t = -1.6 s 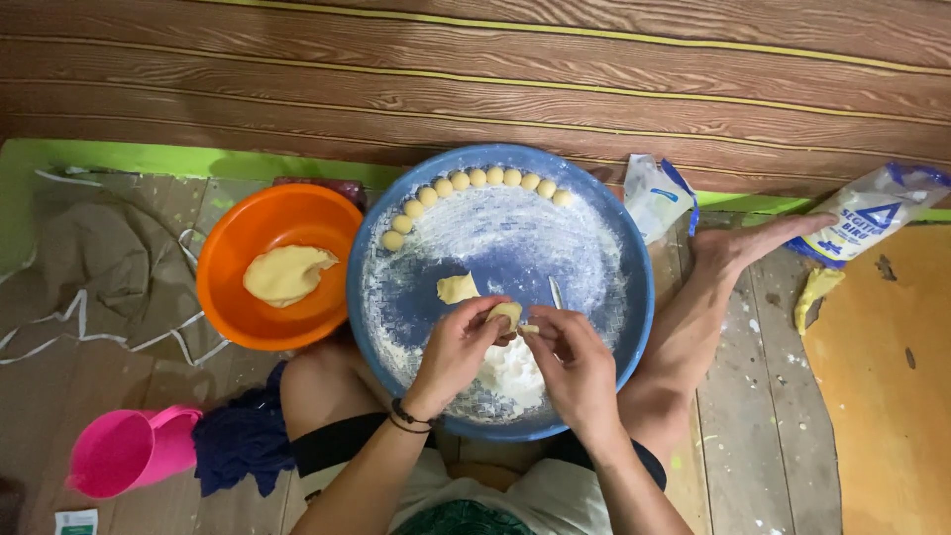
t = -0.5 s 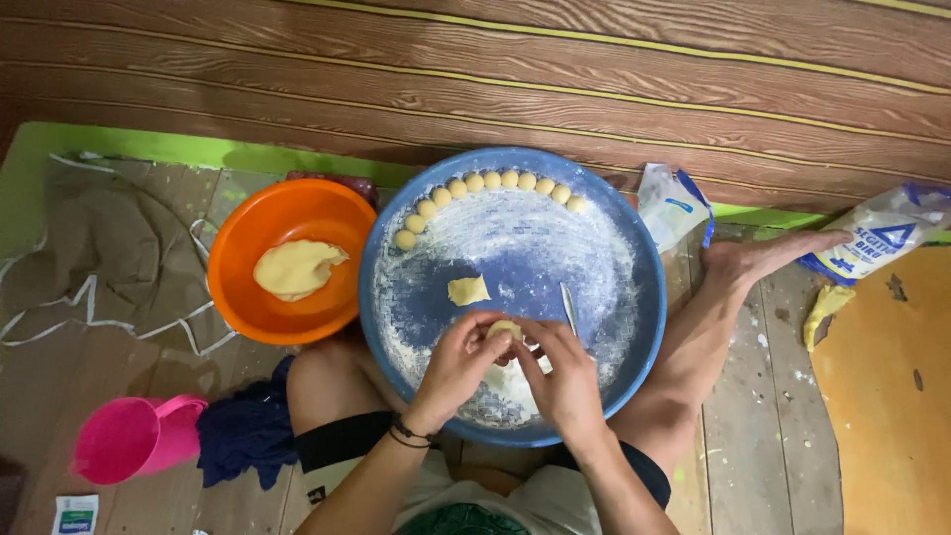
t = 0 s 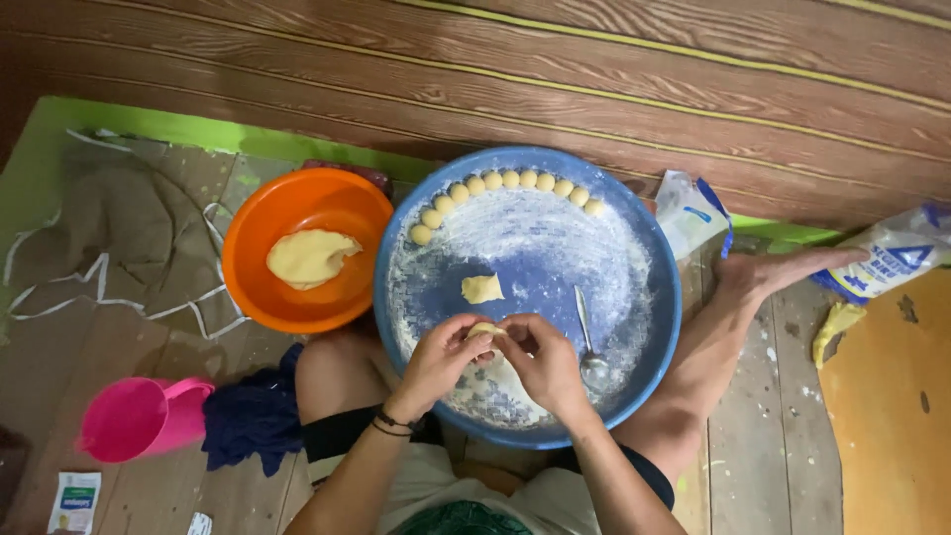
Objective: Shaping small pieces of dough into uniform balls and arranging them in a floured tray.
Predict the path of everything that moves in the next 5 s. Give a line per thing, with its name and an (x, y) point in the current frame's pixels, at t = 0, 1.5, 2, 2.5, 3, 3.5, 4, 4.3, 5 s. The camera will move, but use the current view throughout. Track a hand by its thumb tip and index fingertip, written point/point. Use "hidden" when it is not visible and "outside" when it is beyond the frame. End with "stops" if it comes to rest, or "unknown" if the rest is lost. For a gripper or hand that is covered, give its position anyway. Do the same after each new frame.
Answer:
small piece of yellow dough: (484, 330) (516, 340) (522, 352) (543, 339) (526, 355) (479, 340) (494, 327) (516, 331) (528, 339)
left hand: (492, 336)/(490, 321) (512, 349)/(511, 328) (506, 345)/(520, 343) (517, 350)/(532, 338) (533, 371)/(539, 352) (490, 346)/(493, 354) (494, 350)/(494, 335) (508, 355)/(510, 345) (516, 362)/(529, 361)
right hand: (495, 340)/(497, 329) (530, 338)/(523, 323) (526, 359)/(524, 349) (548, 341)/(548, 312) (539, 355)/(527, 336) (544, 313)/(542, 308) (522, 324)/(502, 325) (526, 329)/(523, 319) (536, 329)/(528, 311)

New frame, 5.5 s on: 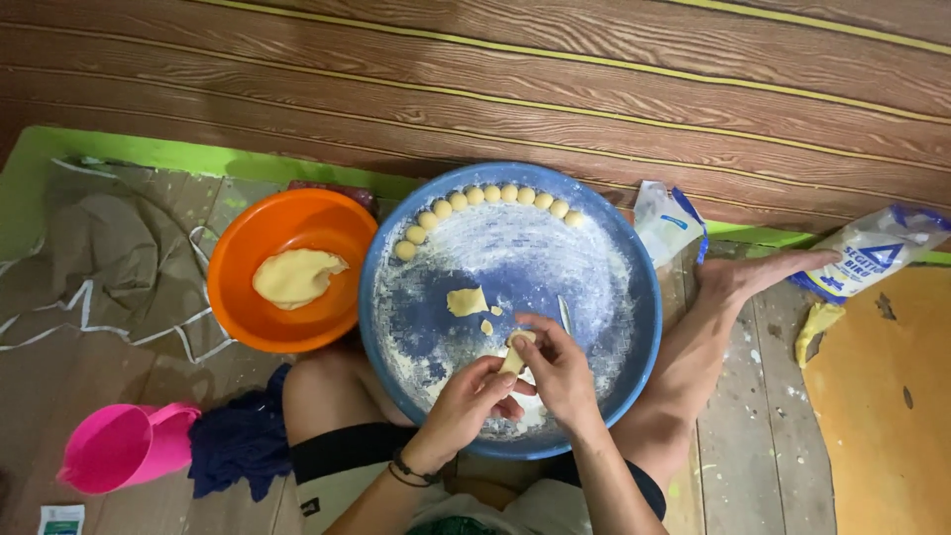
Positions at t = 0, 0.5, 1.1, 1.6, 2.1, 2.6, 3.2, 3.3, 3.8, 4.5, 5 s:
left hand: (509, 377)/(521, 375) (509, 373)/(522, 362) (512, 374)/(523, 358) (516, 374)/(526, 358) (512, 372)/(524, 358) (510, 370)/(523, 362) (507, 343)/(518, 342) (505, 342)/(517, 344) (501, 336)/(514, 317) (518, 375)/(532, 319) (513, 335)/(529, 322)
right hand: (519, 342)/(514, 327) (525, 340)/(521, 328) (520, 343)/(522, 331) (524, 342)/(517, 326) (528, 339)/(517, 325) (514, 356)/(511, 339) (516, 349)/(514, 334) (513, 355)/(511, 338) (521, 359)/(521, 338) (504, 378)/(504, 354) (501, 375)/(498, 339)

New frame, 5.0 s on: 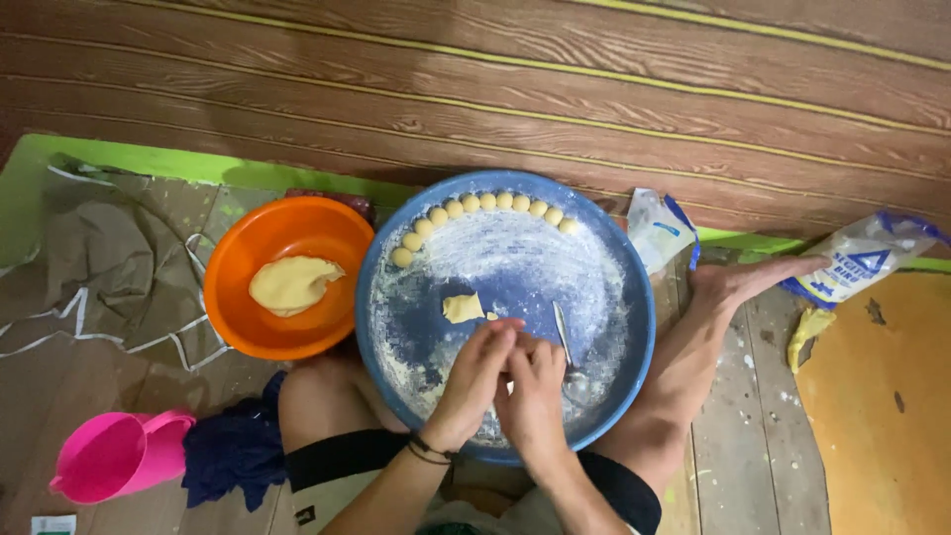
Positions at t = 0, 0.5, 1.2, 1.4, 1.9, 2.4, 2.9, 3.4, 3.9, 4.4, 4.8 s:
left hand: (511, 339)/(526, 326) (499, 320)/(518, 312) (456, 318)/(516, 294) (471, 335)/(529, 317) (474, 346)/(535, 328) (512, 378)/(525, 351) (505, 369)/(506, 351) (498, 368)/(504, 356) stops
right hand: (499, 378)/(496, 342) (503, 333)/(511, 282) (451, 418)/(460, 330) (448, 419)/(473, 331) (472, 375)/(488, 307) (531, 353)/(526, 326) (506, 379)/(510, 361) (518, 369)/(514, 354) (516, 369)/(509, 354) (517, 381)/(504, 363) (512, 366)/(510, 347)

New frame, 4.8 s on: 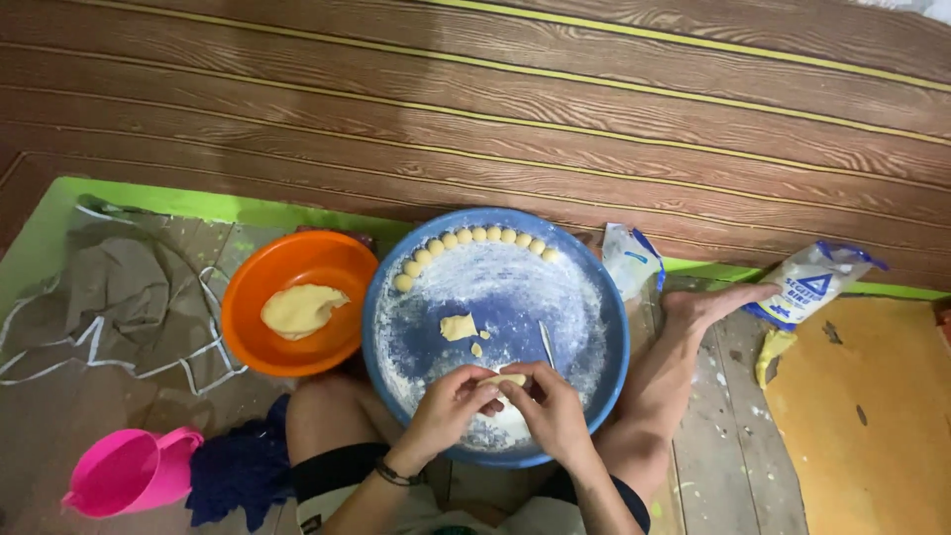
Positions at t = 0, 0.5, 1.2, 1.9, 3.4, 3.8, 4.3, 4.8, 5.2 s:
small piece of yellow dough: (502, 382) (508, 386) (503, 397) (492, 384) (500, 358) (482, 369) (481, 373) (481, 364) (494, 350)
left hand: (492, 391)/(500, 381) (498, 395)/(503, 385) (506, 416)/(507, 383) (482, 392)/(485, 377) (482, 378)/(484, 355) (480, 375)/(481, 365) (482, 378)/(481, 370) (466, 370)/(463, 354) (492, 398)/(491, 345)
right hand: (506, 388)/(503, 372) (521, 398)/(513, 386) (509, 396)/(512, 373) (514, 393)/(509, 381) (499, 370)/(502, 349) (493, 383)/(489, 363) (500, 381)/(493, 368) (504, 375)/(503, 355) (493, 378)/(503, 352)

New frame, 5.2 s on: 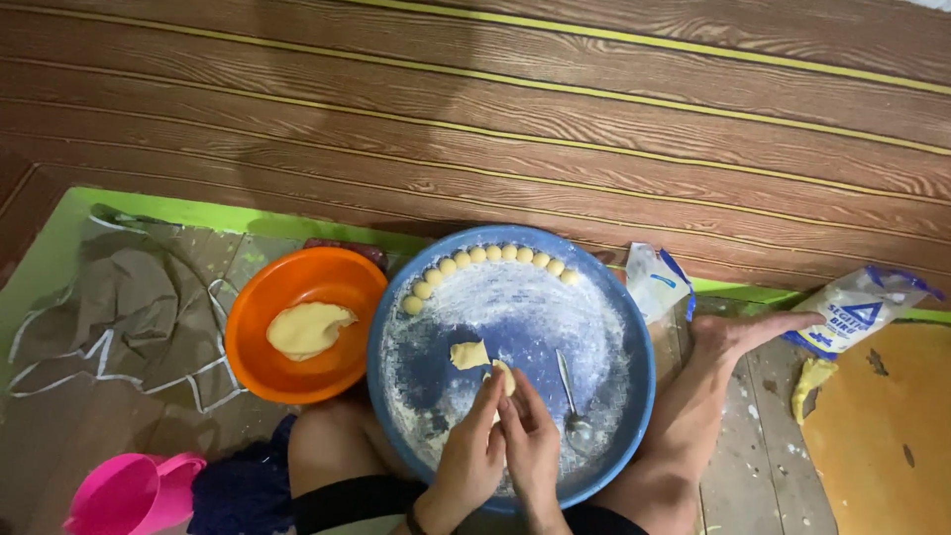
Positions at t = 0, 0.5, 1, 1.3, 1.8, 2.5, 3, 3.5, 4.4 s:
small piece of yellow dough: (504, 377) (495, 403) (501, 409) (500, 405) (502, 386) (494, 404) (498, 405) (504, 382) (495, 407)
left hand: (500, 430)/(500, 374) (493, 413)/(494, 399) (487, 418)/(491, 407) (478, 415)/(486, 401) (496, 427)/(503, 389) (491, 413)/(492, 402) (481, 413)/(488, 397) (495, 429)/(499, 387) (485, 410)/(487, 396)
right hand: (501, 407)/(513, 378) (505, 418)/(494, 396) (513, 416)/(508, 397) (519, 409)/(514, 394) (503, 411)/(511, 382) (507, 422)/(504, 402) (519, 413)/(515, 397) (504, 416)/(516, 384) (515, 416)/(516, 400)

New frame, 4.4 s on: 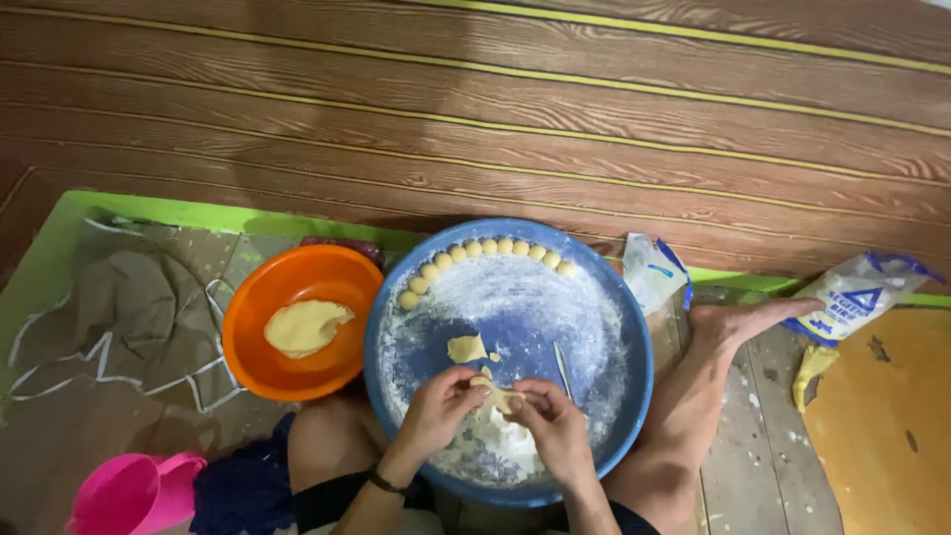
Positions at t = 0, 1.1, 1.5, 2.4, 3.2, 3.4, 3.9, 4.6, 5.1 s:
small piece of yellow dough: (495, 394) (505, 391) (498, 396) (502, 399) (498, 398) (503, 395) (505, 367) (503, 404) (505, 402)
left hand: (484, 397)/(487, 383) (504, 405)/(501, 382) (494, 402)/(495, 382) (500, 412)/(497, 394) (489, 401)/(493, 383) (480, 398)/(488, 381) (500, 425)/(506, 370) (498, 401)/(497, 395) (487, 406)/(494, 387)
right hand: (515, 402)/(516, 387) (508, 406)/(506, 382) (498, 415)/(499, 388) (515, 407)/(508, 390) (522, 408)/(517, 393) (531, 399)/(524, 385) (501, 402)/(514, 368) (506, 415)/(500, 399) (519, 403)/(512, 387)

